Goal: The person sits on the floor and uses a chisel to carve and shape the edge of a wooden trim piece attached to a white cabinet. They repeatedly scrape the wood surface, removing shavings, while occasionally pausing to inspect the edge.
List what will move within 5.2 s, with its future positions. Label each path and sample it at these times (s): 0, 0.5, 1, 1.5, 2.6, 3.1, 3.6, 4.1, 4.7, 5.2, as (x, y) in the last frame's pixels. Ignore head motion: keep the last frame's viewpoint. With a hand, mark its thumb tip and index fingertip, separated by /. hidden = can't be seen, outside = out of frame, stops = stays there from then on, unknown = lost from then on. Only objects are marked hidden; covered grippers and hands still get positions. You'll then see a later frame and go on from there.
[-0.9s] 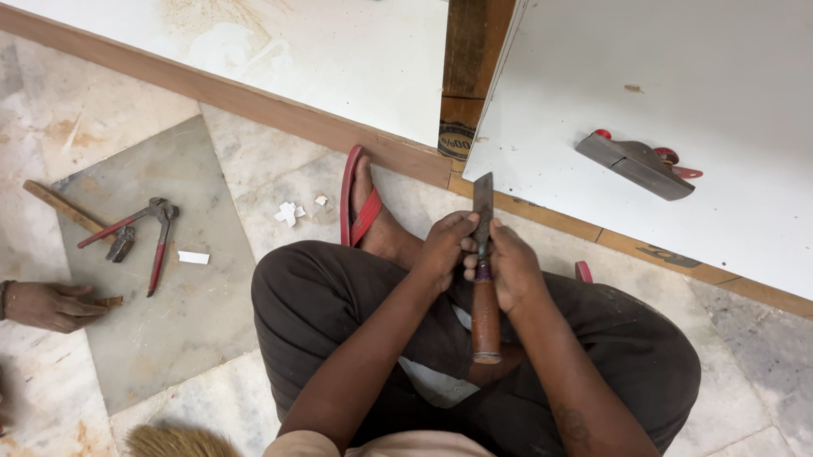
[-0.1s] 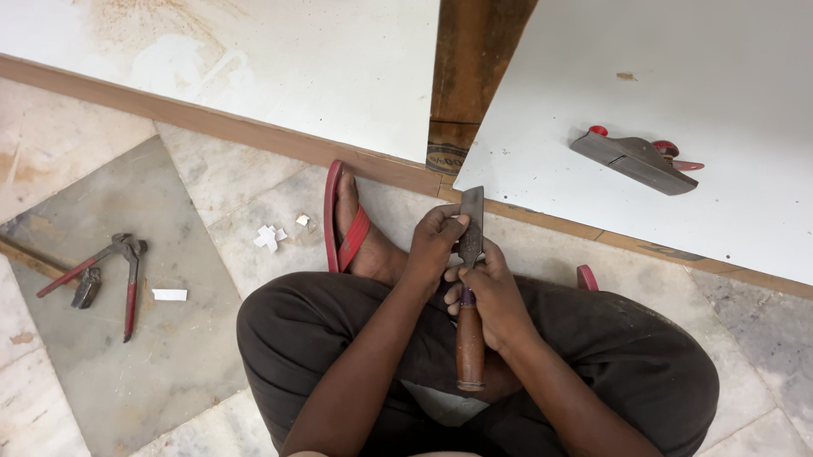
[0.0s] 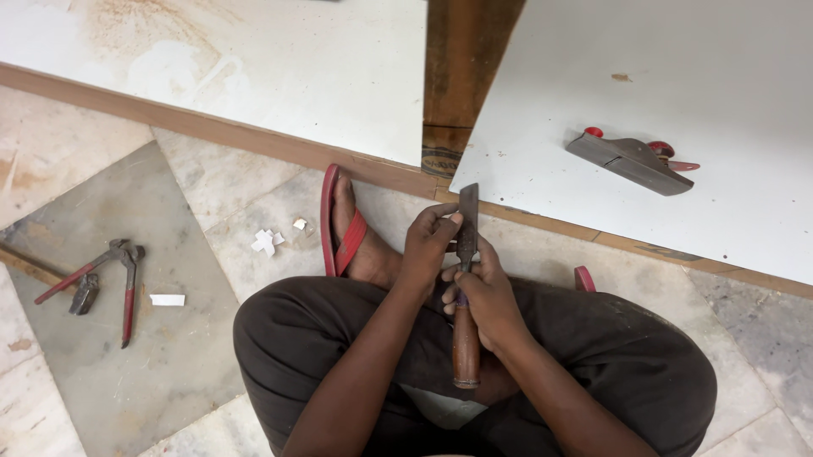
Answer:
left hand: (457, 216)/(459, 208) (467, 227)/(457, 207) (468, 223)/(473, 217) (465, 226)/(480, 243) (470, 228)/(478, 253) (473, 226)/(479, 248) stops
right hand: (458, 273)/(464, 231) (458, 264)/(460, 228) (477, 262)/(470, 231) (477, 248)/(460, 220) (477, 247)/(454, 244) (474, 246)/(452, 243) (478, 245)/(454, 247) (480, 244)/(456, 236) stops

